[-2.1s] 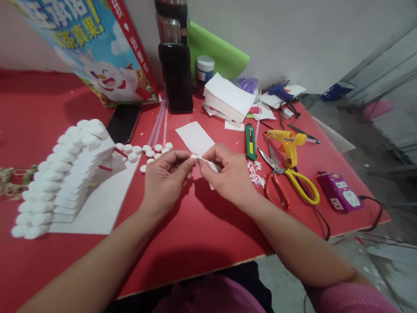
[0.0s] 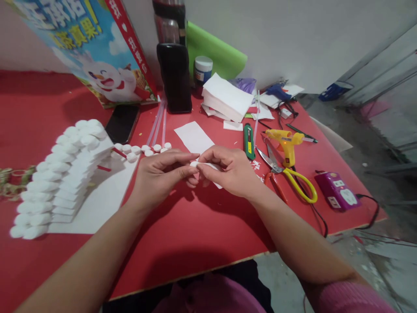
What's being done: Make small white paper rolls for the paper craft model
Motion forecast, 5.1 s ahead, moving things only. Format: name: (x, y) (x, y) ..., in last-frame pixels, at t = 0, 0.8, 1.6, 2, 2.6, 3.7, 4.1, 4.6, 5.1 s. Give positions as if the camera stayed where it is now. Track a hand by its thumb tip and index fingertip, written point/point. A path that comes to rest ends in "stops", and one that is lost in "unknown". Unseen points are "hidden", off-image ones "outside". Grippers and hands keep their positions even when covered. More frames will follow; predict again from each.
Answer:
white paper strip with rolled end: (203, 165) (200, 164) (201, 169) (199, 163) (194, 166) (203, 164) (204, 165) (203, 168) (202, 169)
left hand: (200, 169)/(199, 161) (195, 164)/(192, 163) (194, 163)/(190, 162) (195, 165)/(187, 161) (203, 172)/(184, 166) (199, 163)/(201, 164) (193, 160)/(196, 160) (194, 160)/(195, 158) (192, 162)/(197, 155)
right hand: (197, 167)/(201, 170) (195, 170)/(198, 171) (193, 164)/(185, 165) (192, 163)/(199, 168) (195, 169)/(194, 174) (200, 166)/(203, 169) (197, 147)/(200, 163) (189, 161)/(197, 162) (197, 163)/(197, 167)

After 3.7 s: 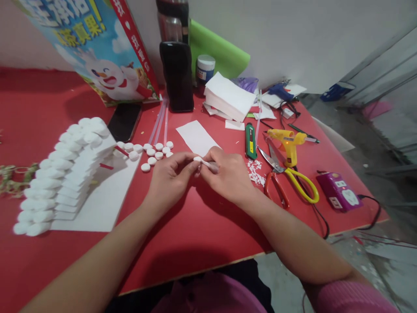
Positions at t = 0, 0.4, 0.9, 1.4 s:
left hand: (201, 162)/(204, 163) (195, 159)/(198, 158) (196, 158)/(198, 157) (194, 161)/(200, 154)
right hand: (203, 165)/(206, 168) (200, 146)/(202, 161) (191, 160)/(200, 161) (199, 161)/(199, 166)

